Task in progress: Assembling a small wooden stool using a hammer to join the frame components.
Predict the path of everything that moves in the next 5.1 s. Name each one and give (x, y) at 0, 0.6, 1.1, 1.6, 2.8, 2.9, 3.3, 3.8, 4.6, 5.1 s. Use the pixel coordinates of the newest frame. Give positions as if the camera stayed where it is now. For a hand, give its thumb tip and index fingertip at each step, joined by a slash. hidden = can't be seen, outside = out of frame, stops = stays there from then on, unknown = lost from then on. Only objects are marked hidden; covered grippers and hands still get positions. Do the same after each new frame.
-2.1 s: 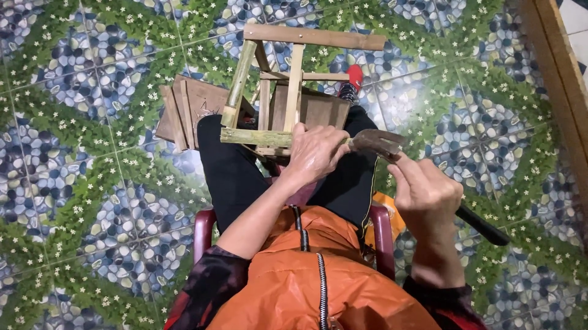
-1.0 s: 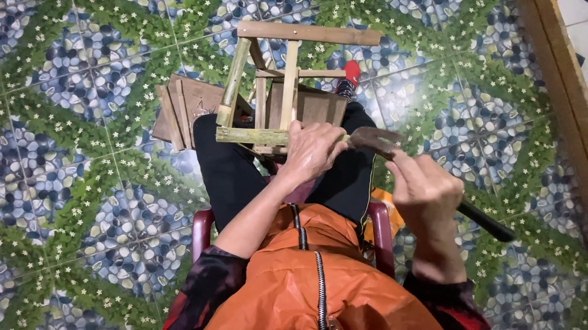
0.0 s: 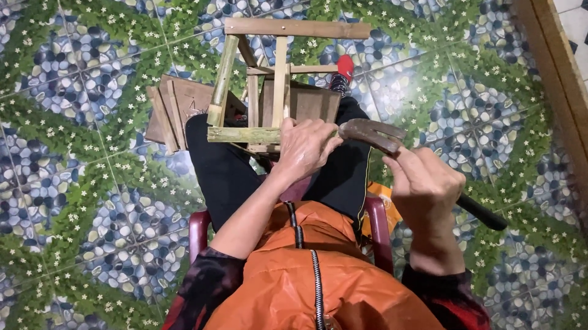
right hand: (385, 154)/(392, 155) (384, 156)/(390, 157) (389, 155)/(397, 155) (386, 155)/(394, 156) (383, 153)/(386, 152) (379, 153)/(382, 149) (384, 152)/(391, 152) (384, 153)/(390, 155) (376, 156)/(383, 154) (376, 155)/(381, 153)

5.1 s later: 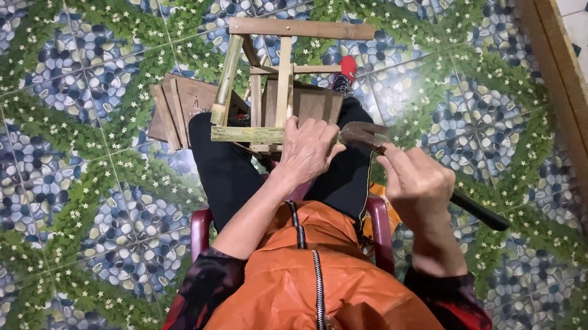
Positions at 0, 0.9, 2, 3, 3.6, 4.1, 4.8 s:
claw hammer with black handle: (403, 164) (407, 164) (403, 162) (327, 185) (324, 190) (320, 196) (351, 185)
right hand: (379, 156)/(384, 154) (385, 157)/(390, 155) (380, 155)/(385, 152) (309, 188)/(312, 177) (304, 195)/(305, 183) (296, 199)/(303, 190) (321, 192)/(322, 183)

